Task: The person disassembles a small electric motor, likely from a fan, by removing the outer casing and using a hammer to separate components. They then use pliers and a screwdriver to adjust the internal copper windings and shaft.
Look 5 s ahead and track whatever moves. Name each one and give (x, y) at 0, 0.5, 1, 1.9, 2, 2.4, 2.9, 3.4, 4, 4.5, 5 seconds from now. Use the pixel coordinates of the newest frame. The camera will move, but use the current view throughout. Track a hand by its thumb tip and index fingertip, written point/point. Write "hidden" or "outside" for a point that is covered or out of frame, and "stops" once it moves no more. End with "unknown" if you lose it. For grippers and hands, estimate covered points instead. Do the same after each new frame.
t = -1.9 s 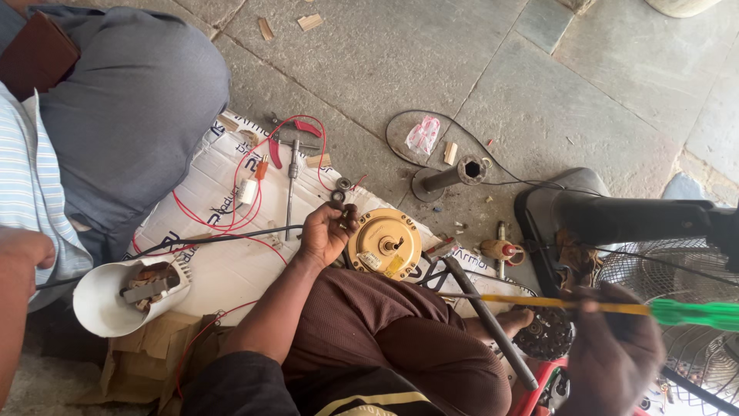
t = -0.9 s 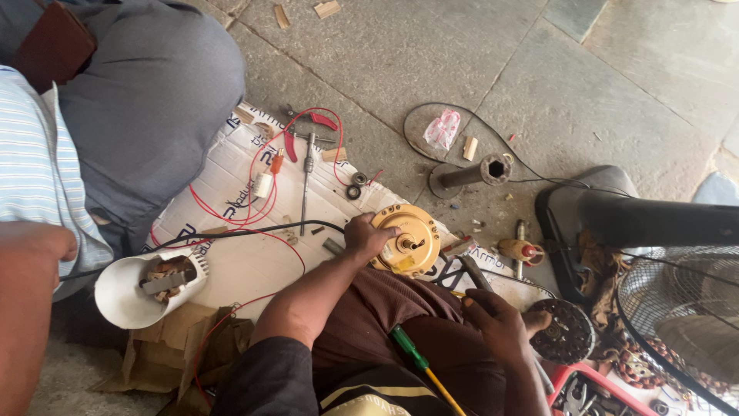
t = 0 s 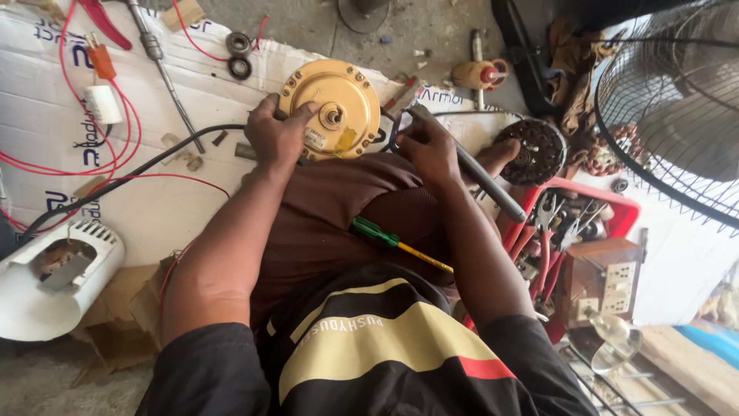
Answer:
gold round fan motor: (330, 112) (339, 114) (339, 121) (339, 108) (339, 109) (350, 124) (355, 123) (354, 119) (363, 124) (353, 118) (350, 118)
left hand: (315, 105)/(301, 105) (326, 112)/(307, 109) (325, 111)/(304, 110) (326, 128)/(292, 142) (324, 130)/(290, 145) (327, 129)/(308, 132) (323, 123)/(306, 121) (322, 114)/(300, 112) (335, 123)/(324, 131) (329, 118)/(313, 120) (322, 117)/(304, 118)
right hand: (401, 139)/(404, 134) (374, 88)/(381, 83) (370, 80)/(372, 75) (391, 138)/(387, 134) (393, 130)/(392, 125) (384, 102)/(390, 97) (394, 96)/(392, 101) (388, 95)/(393, 94) (394, 96)/(400, 100) (385, 93)/(395, 94) (381, 93)/(388, 92)

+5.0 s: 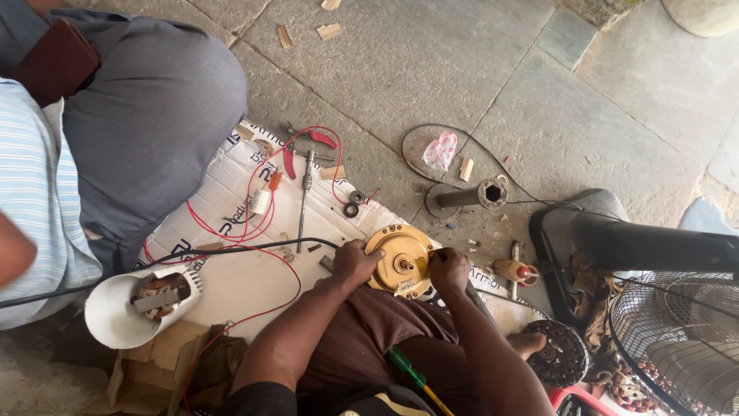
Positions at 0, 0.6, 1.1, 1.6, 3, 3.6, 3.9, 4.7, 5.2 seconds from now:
gold round fan motor: (403, 261) (392, 250) (392, 250) (392, 250) (411, 271) (413, 263) (418, 257) (404, 238) (404, 239)
left hand: (384, 252)/(369, 248) (377, 256)/(391, 263) (300, 220)/(303, 214) (286, 212)/(283, 204) (399, 251)/(401, 249) (405, 244)/(383, 234) (401, 246)/(387, 230) (388, 241)/(377, 233) (404, 258)/(395, 219)
right hand: (433, 252)/(437, 253) (391, 283)/(386, 273) (446, 300)/(444, 290) (430, 285)/(430, 282) (449, 271)/(426, 264) (454, 261)/(431, 254) (462, 263)/(440, 253) (437, 252)/(437, 240) (436, 273)/(437, 261)

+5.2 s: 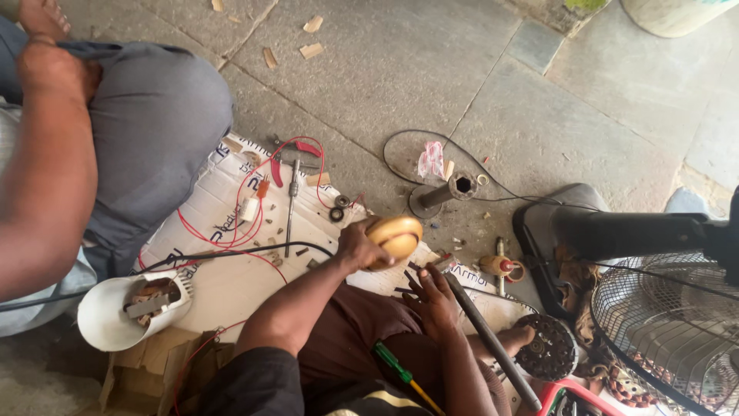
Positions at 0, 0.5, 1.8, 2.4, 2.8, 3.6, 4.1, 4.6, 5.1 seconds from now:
gold round fan motor: (395, 239) (403, 258) (399, 277) (380, 282) (390, 266) (359, 258) (362, 257) (376, 270) (379, 268)
left hand: (395, 258)/(386, 221) (406, 279)/(399, 242) (397, 306)/(392, 246) (394, 277)/(388, 240) (402, 249)/(398, 227) (346, 237)/(337, 225) (349, 241)/(342, 241) (362, 244)/(349, 233) (370, 246)/(352, 241)
right hand: (427, 272)/(429, 262) (413, 268)/(420, 258) (446, 238)/(445, 233) (430, 268)/(427, 267) (449, 265)/(442, 263) (433, 288)/(446, 273) (390, 265)/(394, 248) (391, 245)/(387, 253) (407, 270)/(406, 262)

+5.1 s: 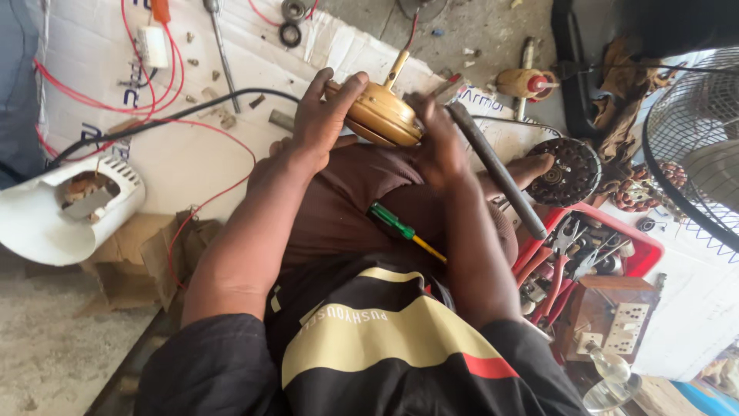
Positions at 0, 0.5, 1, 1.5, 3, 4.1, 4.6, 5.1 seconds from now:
gold round fan motor: (375, 112) (398, 94) (392, 98) (389, 94) (396, 76) (380, 128) (375, 127) (373, 124)
left hand: (358, 85)/(332, 75) (378, 113)/(356, 70) (379, 99)/(370, 65) (378, 95)/(365, 54) (377, 115)/(378, 81) (395, 93)/(393, 74) (395, 97)/(398, 81) (393, 98)/(399, 85)
right hand: (414, 111)/(412, 93) (427, 128)/(430, 89) (422, 101)/(428, 78) (429, 92)/(413, 78) (396, 118)/(445, 59) (424, 83)/(426, 74) (407, 89)/(405, 90) (397, 70)/(396, 61)

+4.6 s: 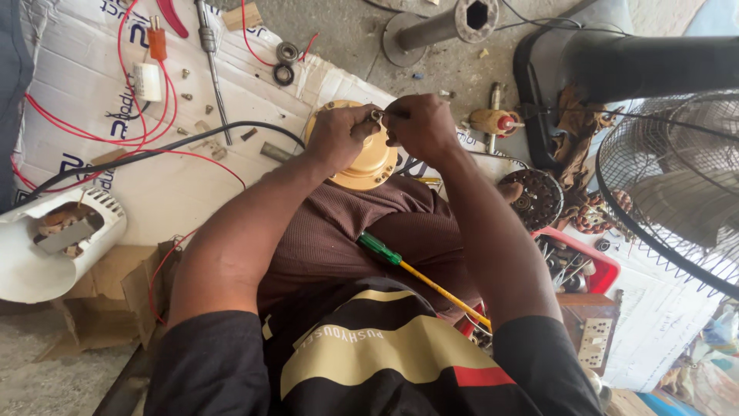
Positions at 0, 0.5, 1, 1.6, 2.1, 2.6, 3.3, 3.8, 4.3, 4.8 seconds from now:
gold round fan motor: (358, 153) (356, 150) (357, 150) (356, 149) (363, 144) (375, 137) (386, 132) (390, 129) (385, 137) (371, 150)
left hand: (377, 126)/(379, 112) (375, 127)/(380, 115) (377, 127)/(378, 117) (378, 124)/(380, 109) (386, 114)/(375, 116) (392, 91)/(399, 90) (407, 100)/(398, 88) (405, 105)/(404, 91) (396, 107)/(396, 97) (380, 127)/(382, 118)
right hand: (388, 119)/(387, 120) (380, 102)/(378, 93) (376, 98)/(376, 91) (385, 111)/(389, 105) (400, 104)/(402, 98) (398, 86)/(401, 86) (410, 84)/(409, 71) (404, 93)/(411, 86) (383, 87)/(404, 85) (386, 134)/(383, 117)

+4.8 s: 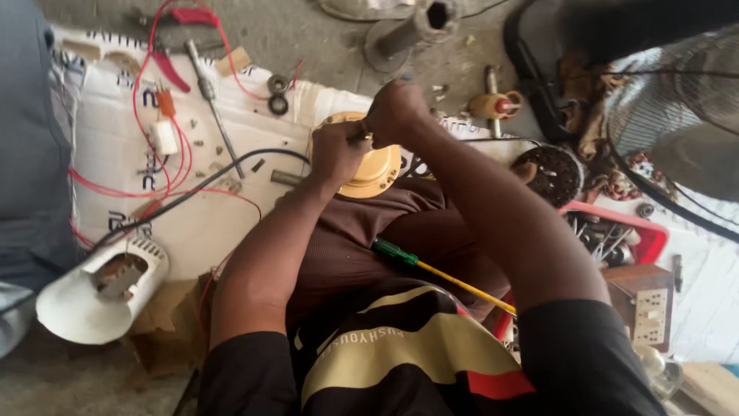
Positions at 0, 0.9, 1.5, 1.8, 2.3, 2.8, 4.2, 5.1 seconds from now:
gold round fan motor: (365, 162) (357, 162) (346, 150) (353, 153) (354, 155) (350, 156) (354, 158) (343, 154)
small yellow-handled scissors: (411, 179) (411, 179) (411, 179) (411, 179) (436, 169) (385, 156) (403, 160) (405, 170)
left hand: (368, 140)/(368, 130) (364, 141)/(362, 131) (361, 126)/(356, 119) (360, 114)/(359, 129) (363, 113)/(352, 120) (360, 114)/(354, 113) (362, 117)/(357, 118) (356, 132)/(353, 123)
right hand: (378, 143)/(373, 128) (365, 123)/(371, 125) (401, 141)/(401, 144) (426, 174)/(423, 169) (432, 180)/(440, 166) (392, 167)/(390, 152) (415, 176)/(410, 163) (357, 119)/(361, 118)

